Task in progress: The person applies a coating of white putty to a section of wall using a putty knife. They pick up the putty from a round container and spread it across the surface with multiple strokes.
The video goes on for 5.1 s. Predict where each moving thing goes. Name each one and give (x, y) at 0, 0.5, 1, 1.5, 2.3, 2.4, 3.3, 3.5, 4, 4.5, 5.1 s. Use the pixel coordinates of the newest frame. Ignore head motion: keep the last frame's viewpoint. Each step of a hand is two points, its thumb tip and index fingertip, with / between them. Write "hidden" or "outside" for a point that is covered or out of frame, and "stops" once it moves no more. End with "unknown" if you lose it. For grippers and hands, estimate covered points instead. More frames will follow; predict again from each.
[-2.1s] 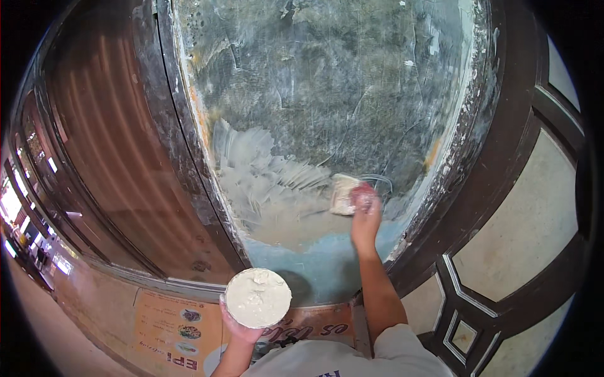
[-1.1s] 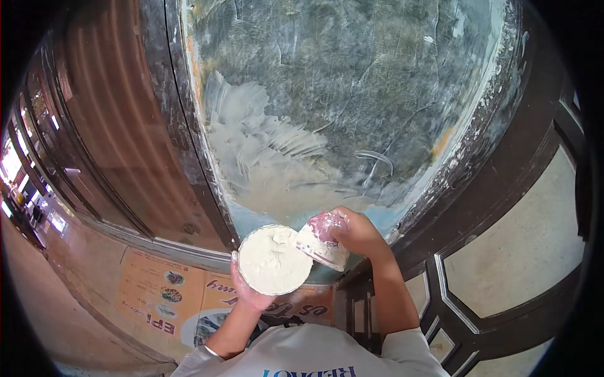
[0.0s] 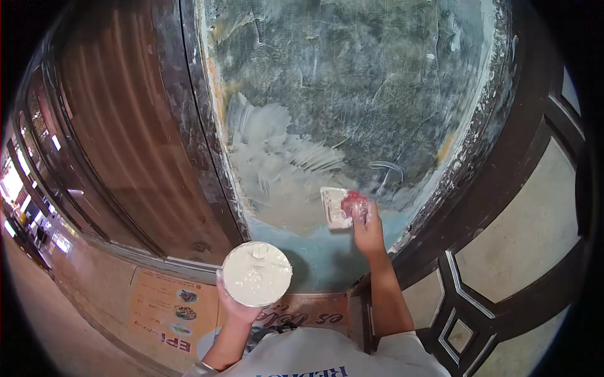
round container of white putty: (257, 274) (243, 277) (247, 276) (248, 276) (247, 275) (246, 277) (240, 276) (236, 277) (228, 276) (220, 274) (223, 272)
red-handled putty knife: (342, 207) (335, 193) (356, 193) (358, 195) (325, 175) (357, 162) (313, 161) (276, 179) (302, 142) (266, 149) (302, 158)
left hand: (217, 273)/(243, 254) (205, 275)/(230, 257) (209, 272)/(233, 256) (210, 271)/(236, 255) (209, 273)/(235, 256) (208, 273)/(234, 256) (202, 273)/(227, 256) (199, 275)/(224, 257) (192, 275)/(214, 257) (187, 271)/(208, 254) (190, 268)/(212, 253)
right hand: (352, 211)/(353, 206) (358, 196)/(362, 190) (364, 199)/(366, 192) (369, 202)/(375, 193) (339, 181)/(344, 180) (356, 171)/(361, 170) (321, 171)/(328, 165) (300, 177)/(306, 169) (303, 156)/(309, 149) (292, 144)/(302, 141) (318, 164)/(325, 160)

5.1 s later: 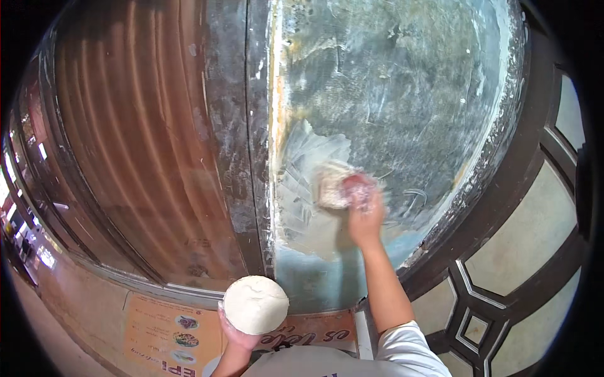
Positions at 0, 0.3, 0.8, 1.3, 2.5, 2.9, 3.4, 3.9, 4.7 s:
round container of white putty: (256, 304) (260, 306) (273, 308) (286, 310) (347, 295) (353, 295) (338, 298) (329, 297) (276, 291)
red-handled putty knife: (342, 187) (377, 188) (338, 210) (398, 206) (382, 257) (385, 260) (376, 265) (369, 251) (318, 294)
right hand: (359, 192)/(363, 188) (382, 200)/(384, 194) (363, 216)/(365, 209) (394, 218)/(401, 211) (396, 264)/(390, 255) (397, 271)/(394, 262) (389, 273)/(387, 264) (389, 265)/(383, 257) (340, 302)/(330, 300)

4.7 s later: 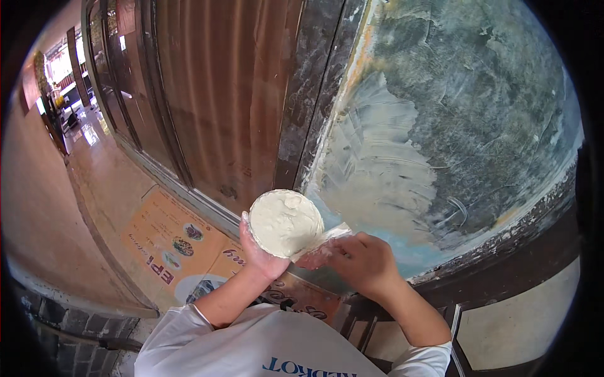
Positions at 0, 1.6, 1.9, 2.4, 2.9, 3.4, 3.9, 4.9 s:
round container of white putty: (285, 223) (292, 224) (298, 228) (297, 228) (299, 235) (298, 234) (293, 230) (307, 240)
red-handled putty knife: (321, 245) (324, 219) (330, 221) (340, 205) (322, 219) (337, 209) (345, 216) (331, 227)
left hand: (243, 212)/(284, 198) (252, 208)/(292, 199) (260, 208)/(300, 202) (253, 209)/(295, 202) (263, 211)/(300, 207) (261, 211)/(299, 207) (256, 209)/(295, 206) (272, 214)/(307, 213)
right hand: (336, 265)/(329, 257) (321, 209)/(321, 209) (328, 207)/(327, 209) (347, 195)/(344, 191) (328, 204)/(326, 204) (339, 204)/(334, 202) (346, 208)/(341, 205) (339, 217)/(331, 212)

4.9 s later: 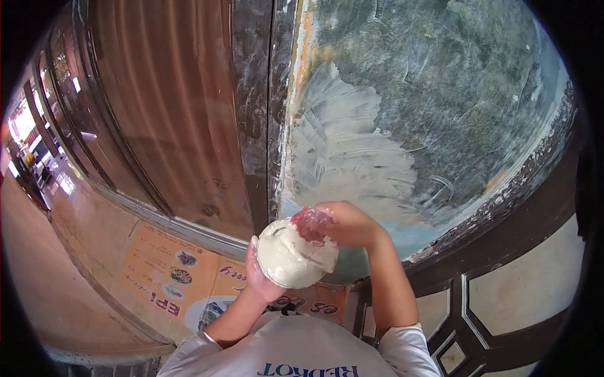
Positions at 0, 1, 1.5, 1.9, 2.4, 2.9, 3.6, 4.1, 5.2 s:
round container of white putty: (293, 253) (286, 249) (270, 242) (269, 244) (268, 248) (265, 240) (260, 243) (271, 252) (255, 248)
red-handled putty knife: (313, 236) (319, 213) (316, 242) (321, 238) (304, 255) (295, 238) (320, 223) (320, 236) (317, 232)
left hand: (251, 235)/(287, 225) (241, 233)/(279, 222) (231, 235)/(262, 219) (229, 237)/(261, 221) (234, 242)/(262, 224) (225, 236)/(255, 217) (218, 239)/(248, 221) (227, 243)/(261, 226) (211, 246)/(243, 225)
right hand: (319, 224)/(310, 220) (323, 205)/(325, 201) (318, 230)/(320, 229) (320, 223)/(318, 225) (303, 239)/(302, 245) (327, 250)/(315, 237) (338, 245)/(329, 228) (329, 217)/(322, 212) (329, 232)/(329, 219)

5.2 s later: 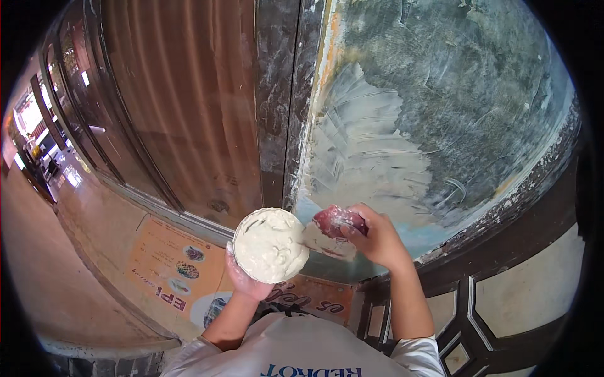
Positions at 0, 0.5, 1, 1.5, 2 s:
round container of white putty: (271, 245) (274, 253) (289, 263) (313, 273) (337, 281)
red-handled putty knife: (334, 231) (317, 238) (333, 237) (357, 244) (372, 267)
left hand: (226, 243)/(259, 223) (229, 248)/(264, 230) (247, 254)/(284, 238) (271, 260)/(306, 245) (299, 274)/(328, 256)
right hand: (346, 231)/(346, 218) (339, 244)/(335, 231) (345, 262)/(335, 247) (364, 258)/(366, 243) (374, 277)/(383, 265)

